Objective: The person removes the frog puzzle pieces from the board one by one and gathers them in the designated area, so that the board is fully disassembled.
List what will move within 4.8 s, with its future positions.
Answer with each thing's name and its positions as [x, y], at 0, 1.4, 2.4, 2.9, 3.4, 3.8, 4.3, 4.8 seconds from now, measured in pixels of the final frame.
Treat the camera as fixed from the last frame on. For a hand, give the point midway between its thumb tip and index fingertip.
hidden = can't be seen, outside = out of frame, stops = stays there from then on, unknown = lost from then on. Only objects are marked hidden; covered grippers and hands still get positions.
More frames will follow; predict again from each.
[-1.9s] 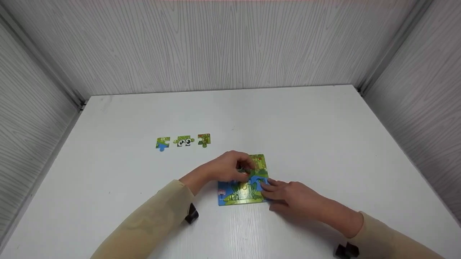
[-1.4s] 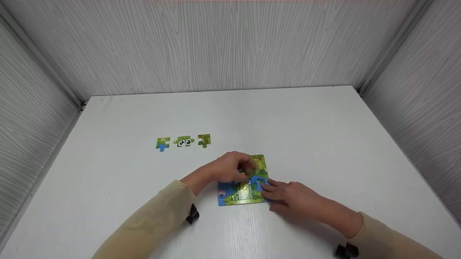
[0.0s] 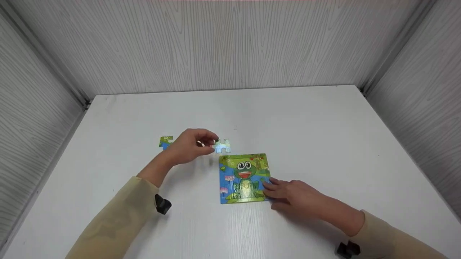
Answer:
green and blue edge puzzle piece: [222, 146] [206, 158] stops
left hand: [214, 142] [198, 152] [200, 153] [200, 154] [205, 148] [230, 158] [238, 168] [237, 169]

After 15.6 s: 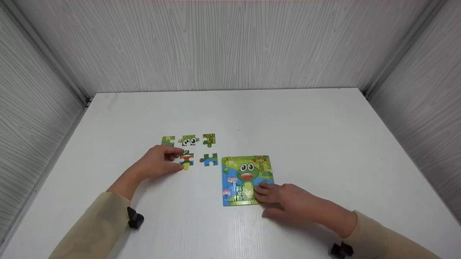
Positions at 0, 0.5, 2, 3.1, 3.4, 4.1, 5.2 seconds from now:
left hand: [181, 156] [183, 153] [230, 175] stops
right hand: [255, 202] [254, 202] [253, 200] [241, 204] stops

